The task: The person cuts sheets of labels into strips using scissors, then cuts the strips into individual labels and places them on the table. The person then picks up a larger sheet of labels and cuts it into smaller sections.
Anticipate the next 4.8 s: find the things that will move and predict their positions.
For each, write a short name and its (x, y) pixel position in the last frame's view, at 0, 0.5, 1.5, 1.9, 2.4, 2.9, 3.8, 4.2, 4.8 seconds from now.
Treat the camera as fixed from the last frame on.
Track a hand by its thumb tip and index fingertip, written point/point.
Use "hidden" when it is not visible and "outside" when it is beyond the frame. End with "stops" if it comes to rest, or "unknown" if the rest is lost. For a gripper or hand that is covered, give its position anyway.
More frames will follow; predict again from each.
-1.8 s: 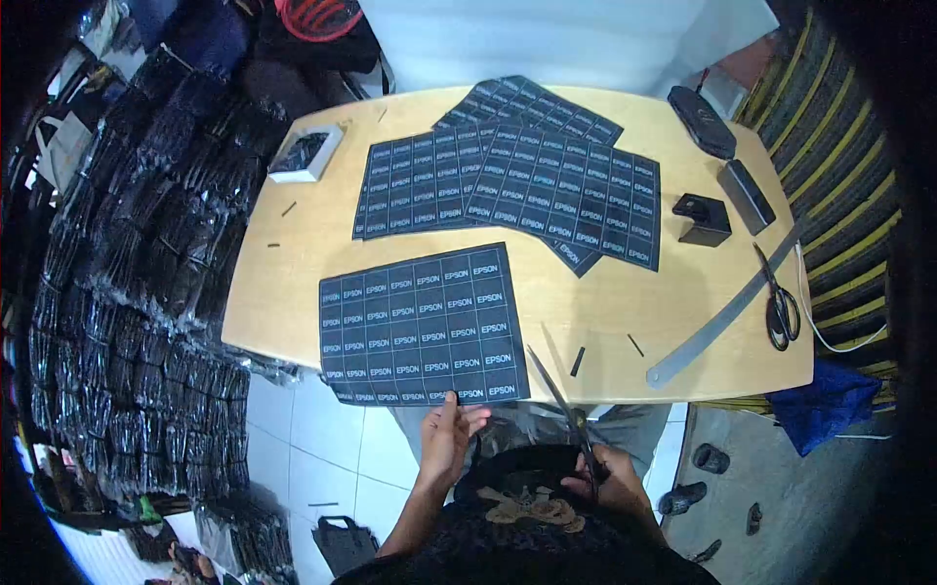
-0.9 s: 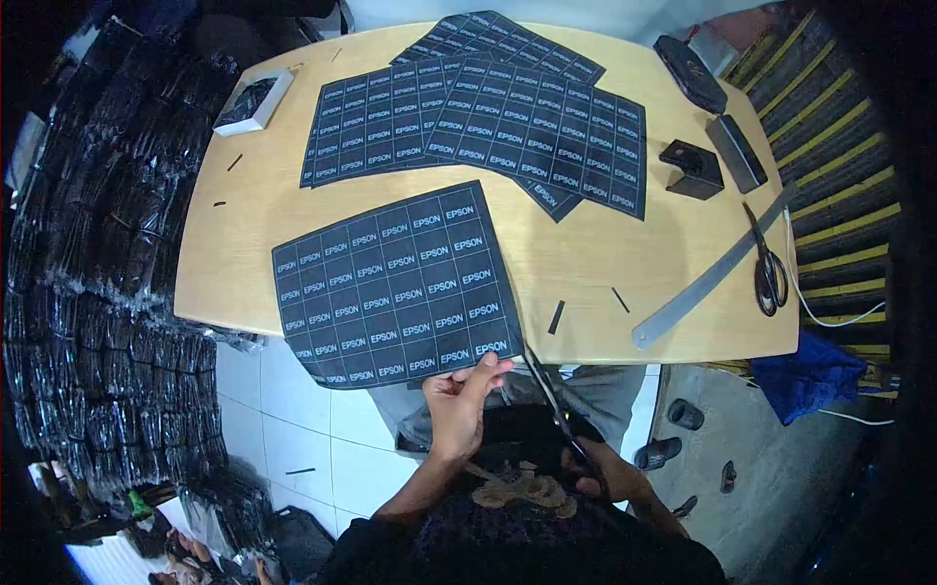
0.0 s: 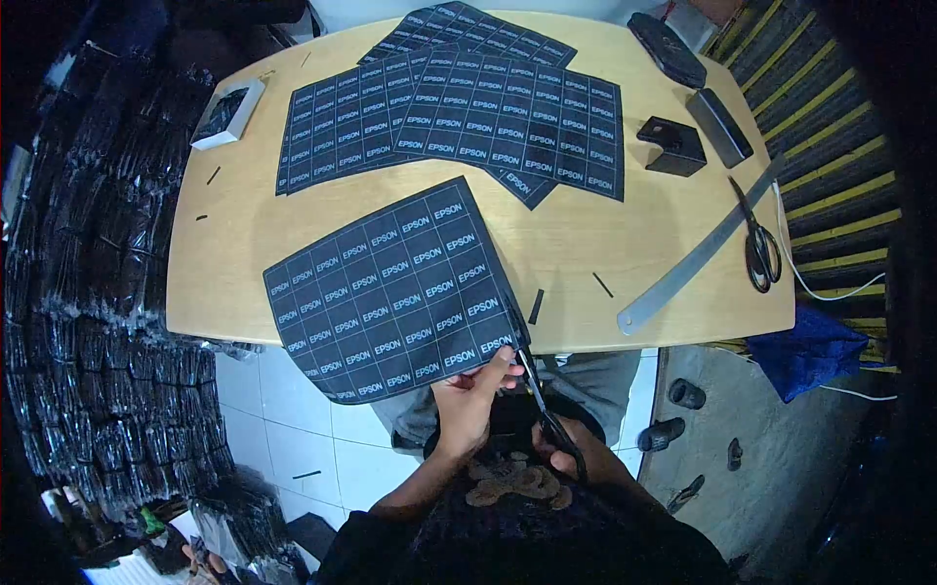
large black scissors: (543, 409) (540, 408) (534, 398) (530, 394) (528, 387) (527, 384) (526, 380) (524, 374) (521, 371)
left hand: (503, 353)/(502, 346) (508, 353)/(502, 346) (506, 347)/(509, 348) (504, 352)/(507, 353) (507, 358)/(512, 357) stops
right hand: (548, 466)/(541, 444) (539, 457)/(544, 450) (531, 452)/(538, 449) (537, 450)/(532, 442) (521, 441)/(524, 432) (520, 433)/(524, 438) (520, 425)/(525, 426) (518, 422)/(518, 421) (511, 414)/(500, 401)

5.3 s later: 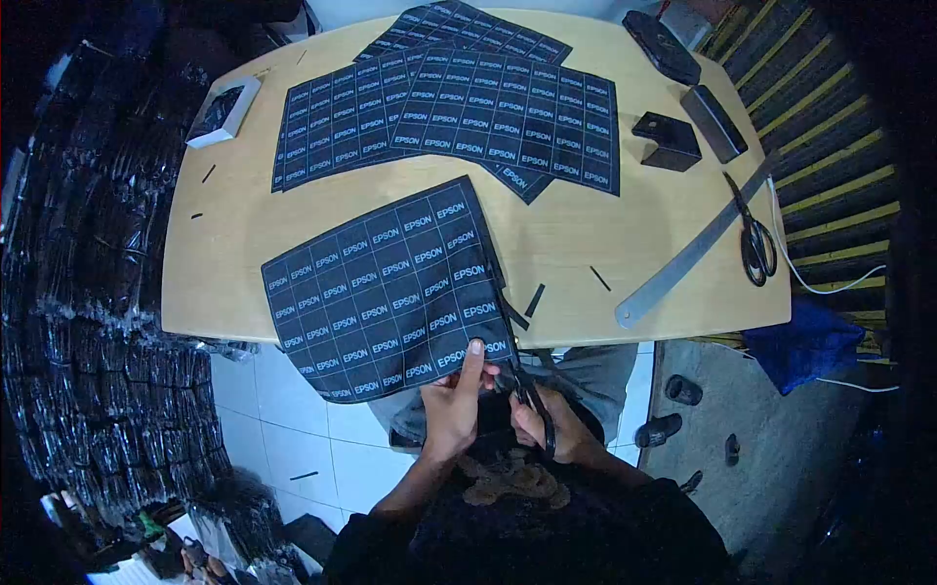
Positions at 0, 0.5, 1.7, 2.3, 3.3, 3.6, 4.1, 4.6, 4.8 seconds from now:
large black scissors: (518, 364) (518, 365) (525, 361) (545, 351) (549, 250) (505, 204) (527, 117) (483, 101) (477, 103)
black EPSON label sheet: (388, 291) (388, 293) (374, 291) (368, 288) (380, 294) (379, 291) (386, 269) (369, 261) (367, 262)
black EPSON label sheet: hidden hidden hidden (464, 321) hidden hidden (464, 305) (435, 301) (430, 302)
left hand: (475, 346)/(481, 349) (479, 346)/(483, 345) (464, 339)/(468, 340) (434, 328)/(447, 332) (458, 344)/(463, 342) (468, 348)/(463, 339) (461, 346)/(459, 345) (444, 346)/(444, 350) (439, 342)/(440, 347)
right hand: (512, 412)/(523, 419) (513, 411)/(520, 418) (532, 421)/(526, 420) (548, 413)/(542, 413) (500, 331)/(523, 294) (490, 288)/(515, 276) (485, 196)/(505, 200) (444, 184)/(466, 182) (445, 194)/(462, 194)

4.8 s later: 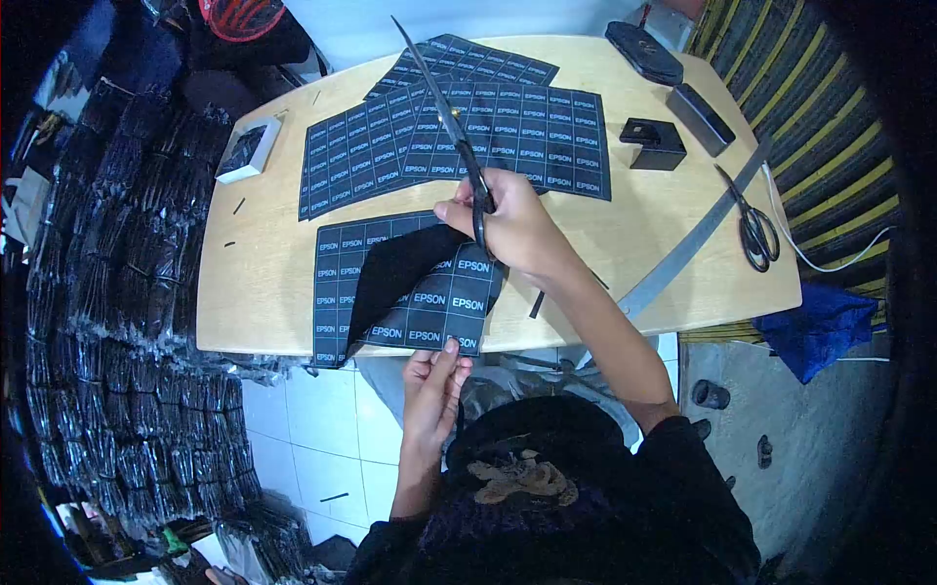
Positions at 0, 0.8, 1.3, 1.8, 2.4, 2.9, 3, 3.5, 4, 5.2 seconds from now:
large black scissors: (460, 132) (511, 219) (532, 238) (563, 315) (579, 402) (549, 369) (549, 363) (549, 357) (539, 357) (536, 353)
black EPSON label sheet: (381, 272) (407, 289) (417, 289) (418, 287) (428, 287) (433, 292) (434, 293) (438, 293) (429, 298) (422, 303)
left hand: (448, 343)/(450, 347) (447, 346)/(465, 337) (470, 349)/(472, 343) (476, 349)/(474, 339) (497, 335)/(490, 319) (509, 343)/(499, 326) (509, 343)/(497, 326) (513, 347)/(505, 330) (507, 348)/(496, 331) (497, 358)/(484, 342)
right hand: (440, 210)/(456, 209) (509, 299)/(525, 288) (531, 315)/(550, 304) (557, 412)/(569, 382) (600, 463)/(588, 464) (555, 419)/(546, 423) (557, 414)/(546, 420) (548, 398)/(540, 405) (538, 397)/(535, 406) (535, 389)/(521, 387)

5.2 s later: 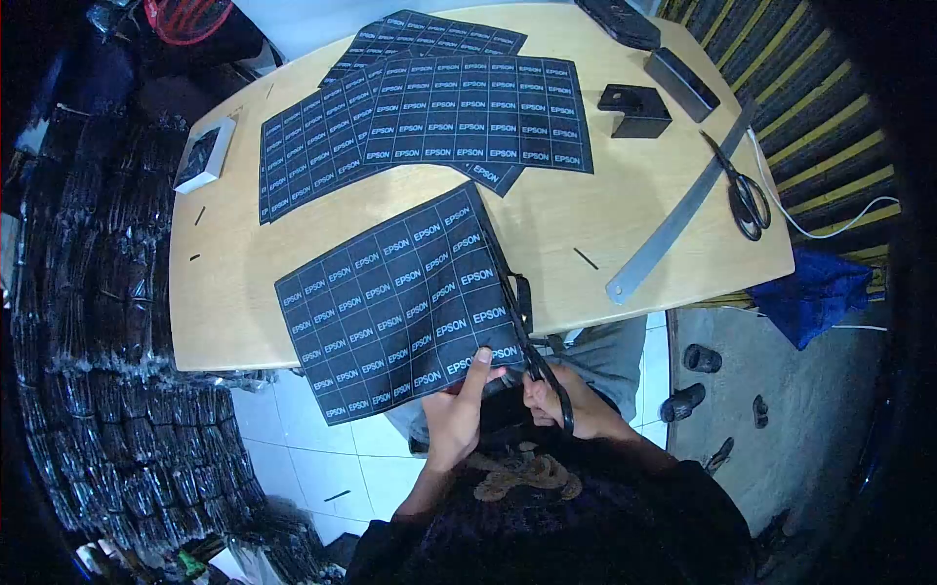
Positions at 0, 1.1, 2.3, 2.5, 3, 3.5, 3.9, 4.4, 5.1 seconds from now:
large black scissors: (526, 345) (527, 345) (521, 333) (521, 333) (516, 326) (513, 313) (508, 305) (508, 299) (575, 262)
black EPSON label sheet: (397, 303) (401, 303) (400, 319) (401, 318) (395, 318) (389, 326) (390, 329) (381, 320) (366, 310)
long black offcut strip: (523, 285) (533, 284) (545, 284) (547, 284) (545, 277) (547, 273) (546, 279) (553, 250) (554, 250)
left hand: (484, 355)/(469, 338) (489, 359)/(477, 344) (492, 376)/(484, 361) (494, 376)/(486, 360) (488, 374)/(478, 359) (480, 381)/(476, 367) (480, 387)/(476, 375) (472, 378)/(467, 362) (462, 379)/(469, 366)
right hand: (528, 386)/(512, 381) (522, 373)/(520, 390) (517, 363)/(516, 387) (517, 363)/(518, 388) (518, 361)/(520, 390) (515, 351)/(519, 382) (511, 336)/(505, 358) (508, 340)/(512, 352) (571, 313)/(570, 330)

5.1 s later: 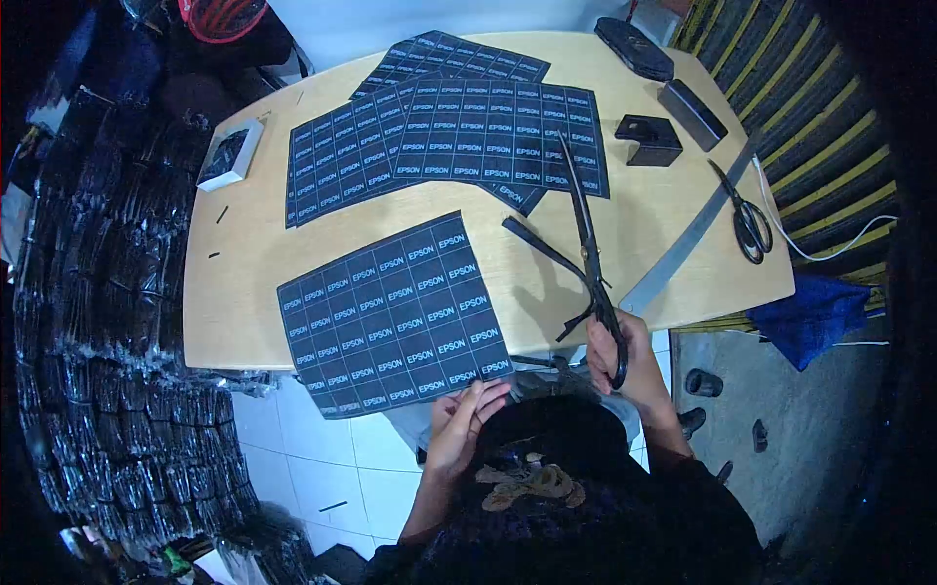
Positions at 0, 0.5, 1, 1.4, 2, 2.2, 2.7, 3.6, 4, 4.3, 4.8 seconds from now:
large black scissors: (594, 278) (610, 292) (573, 329) (548, 371) (535, 365) (527, 355) (522, 330) (550, 325) (573, 323) (569, 327) (566, 331)
black EPSON label sheet: (391, 317) (396, 312) (395, 319) (409, 327) (402, 330) (405, 334) (413, 345) (405, 329) (391, 308) (390, 309) (380, 308)
left hand: (481, 387)/(487, 376) (493, 407)/(495, 394) (469, 382)/(471, 383) (472, 400)/(463, 381) (463, 400)/(427, 376) (461, 407)/(437, 380) (485, 419)/(465, 395) (489, 398)/(469, 379) (473, 371)/(468, 356) (462, 369)/(469, 366) (431, 362)/(463, 369)
right hand: (590, 323)/(587, 341) (602, 354)/(606, 361) (570, 395)/(575, 396) (546, 414)/(549, 436) (536, 399)/(537, 427) (528, 387)/(529, 421) (522, 362)/(518, 395) (541, 378)/(548, 394) (568, 369)/(566, 383) (568, 373)/(565, 389) (569, 375)/(561, 391)

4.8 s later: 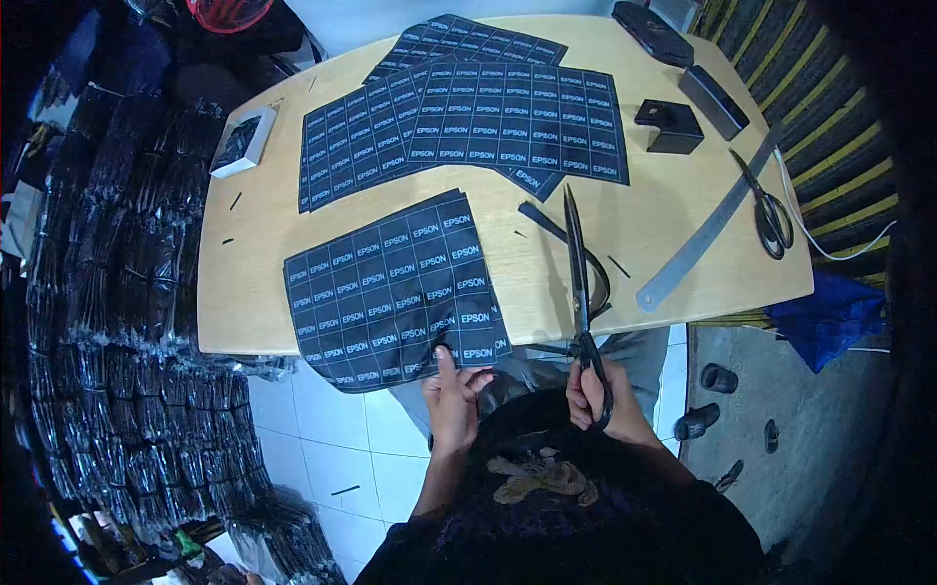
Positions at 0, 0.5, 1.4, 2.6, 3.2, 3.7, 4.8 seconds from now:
large black scissors: (581, 322) (527, 312) (530, 292) (534, 287) (516, 291) (581, 280) (589, 418)
black EPSON label sheet: (389, 294) (409, 299) (444, 293) (268, 283) (253, 287) stops
black EPSON label sheet: (495, 329) (481, 321) (454, 304) (433, 288) (424, 291) (415, 271) (428, 286)
left hand: (443, 349)/(475, 357) (445, 357)/(481, 354) (406, 349)/(381, 307) (301, 298)/(270, 278) (378, 322)/(362, 280) (361, 297)/(340, 265) (473, 353)/(497, 366)
right hand: (583, 367)/(574, 383) (508, 374)/(527, 361) (521, 369)/(540, 355) (530, 360)/(544, 346) (535, 358)/(544, 345) (558, 367)/(579, 353) (611, 481)/(614, 436)

